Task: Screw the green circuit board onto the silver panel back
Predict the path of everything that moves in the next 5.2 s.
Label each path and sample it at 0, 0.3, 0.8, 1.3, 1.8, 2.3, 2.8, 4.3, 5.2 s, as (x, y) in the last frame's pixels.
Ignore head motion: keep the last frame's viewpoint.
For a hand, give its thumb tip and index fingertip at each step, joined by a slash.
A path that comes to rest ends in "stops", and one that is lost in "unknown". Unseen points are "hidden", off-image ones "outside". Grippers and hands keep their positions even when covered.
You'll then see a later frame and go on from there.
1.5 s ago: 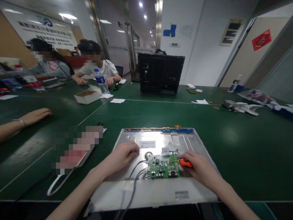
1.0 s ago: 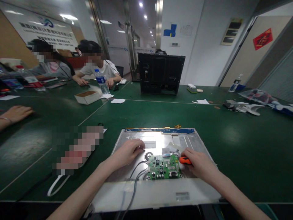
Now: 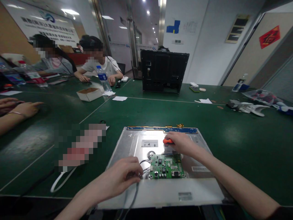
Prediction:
orange-handled screwdriver: (168, 141) (187, 140) (180, 142) (159, 142) (183, 150) (188, 173) (186, 179) (211, 161) (206, 156)
green circuit board: (166, 167) (166, 167) (166, 167) (166, 167) (166, 167) (165, 169) (165, 167) (165, 163) (166, 160)
silver display panel: (161, 162) (161, 162) (161, 162) (161, 162) (161, 162) (161, 162) (161, 162) (159, 159) (160, 155)
left hand: (139, 177)/(142, 180) (140, 175)/(143, 182) (145, 148)/(146, 152) (145, 142)/(147, 147) (137, 161)/(140, 160) (141, 175)/(142, 164) (141, 175)/(148, 164) (145, 168)/(150, 159) (143, 153)/(146, 149)
right hand: (169, 145)/(166, 143) (184, 145)/(181, 144) (179, 146)/(178, 146) (159, 146)/(156, 145) (183, 151)/(175, 150) (191, 173)/(175, 162) (187, 168)/(177, 168) (209, 161)/(205, 157) (204, 156)/(200, 154)

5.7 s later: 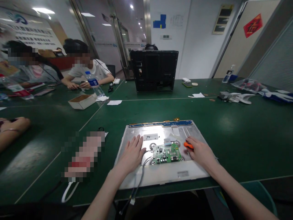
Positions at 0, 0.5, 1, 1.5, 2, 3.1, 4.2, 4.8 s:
orange-handled screwdriver: (189, 145) (183, 137) (182, 149) (184, 138) (191, 140) (183, 142) (188, 141) (187, 141)
green circuit board: (167, 153) (166, 146) (165, 146) (166, 140) (166, 145) (166, 143) stops
silver display panel: (162, 150) (164, 142) stops
left hand: (144, 148)/(143, 139) (147, 134)/(145, 137) (149, 124)/(148, 127) (152, 135)/(151, 137) (154, 151)/(151, 144) (155, 146)/(150, 143) (151, 140)/(148, 141) (151, 133)/(147, 138)
right hand: (188, 148)/(185, 142) (180, 139)/(183, 139) (181, 148)/(173, 143) (179, 140)/(173, 136) (184, 144)/(177, 134) (178, 147)/(173, 134) (183, 146)/(180, 131) (180, 144)/(181, 132)

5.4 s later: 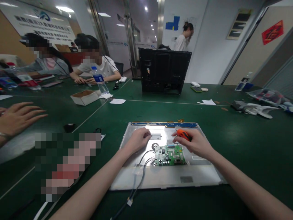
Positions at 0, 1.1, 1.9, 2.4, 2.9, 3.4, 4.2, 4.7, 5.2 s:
left hand: (150, 137)/(150, 139) (147, 133)/(148, 135) (147, 133)/(147, 136) (149, 132)/(149, 134) (148, 133)/(148, 136) (154, 139)/(152, 141) (157, 146)/(156, 148) (157, 142)/(156, 146) (158, 145)/(158, 148)
right hand: (175, 139)/(173, 139) (188, 120)/(187, 133) (189, 121)/(187, 134) (190, 123)/(186, 135) (189, 121)/(186, 134) (189, 120)/(187, 133) (188, 121)/(185, 134) stops

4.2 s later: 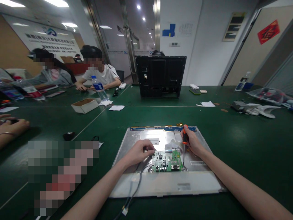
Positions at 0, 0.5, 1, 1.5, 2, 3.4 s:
orange-handled screwdriver: (185, 139) (185, 138) (184, 138) (185, 138) (173, 124) (156, 132)
right hand: (185, 125)/(183, 138) (184, 125)/(182, 137) (184, 125)/(182, 138) (184, 125)/(182, 137) (168, 123)/(171, 125) (152, 137)/(155, 120)

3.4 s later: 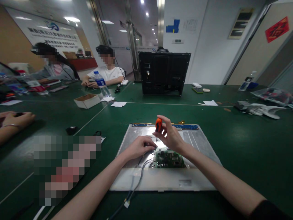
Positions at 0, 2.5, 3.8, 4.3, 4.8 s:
orange-handled screwdriver: (158, 129) (179, 148) (159, 130) stops
right hand: (154, 134)/(158, 117) (169, 133)/(172, 127) (155, 133)/(153, 123) (154, 135)/(152, 124) (157, 135)/(152, 125)

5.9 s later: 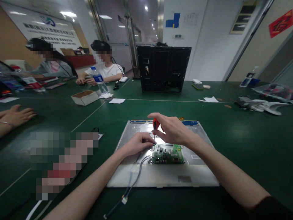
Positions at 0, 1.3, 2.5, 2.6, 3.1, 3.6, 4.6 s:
right hand: (155, 131)/(149, 118) (155, 132)/(150, 120) (156, 133)/(153, 124) stops

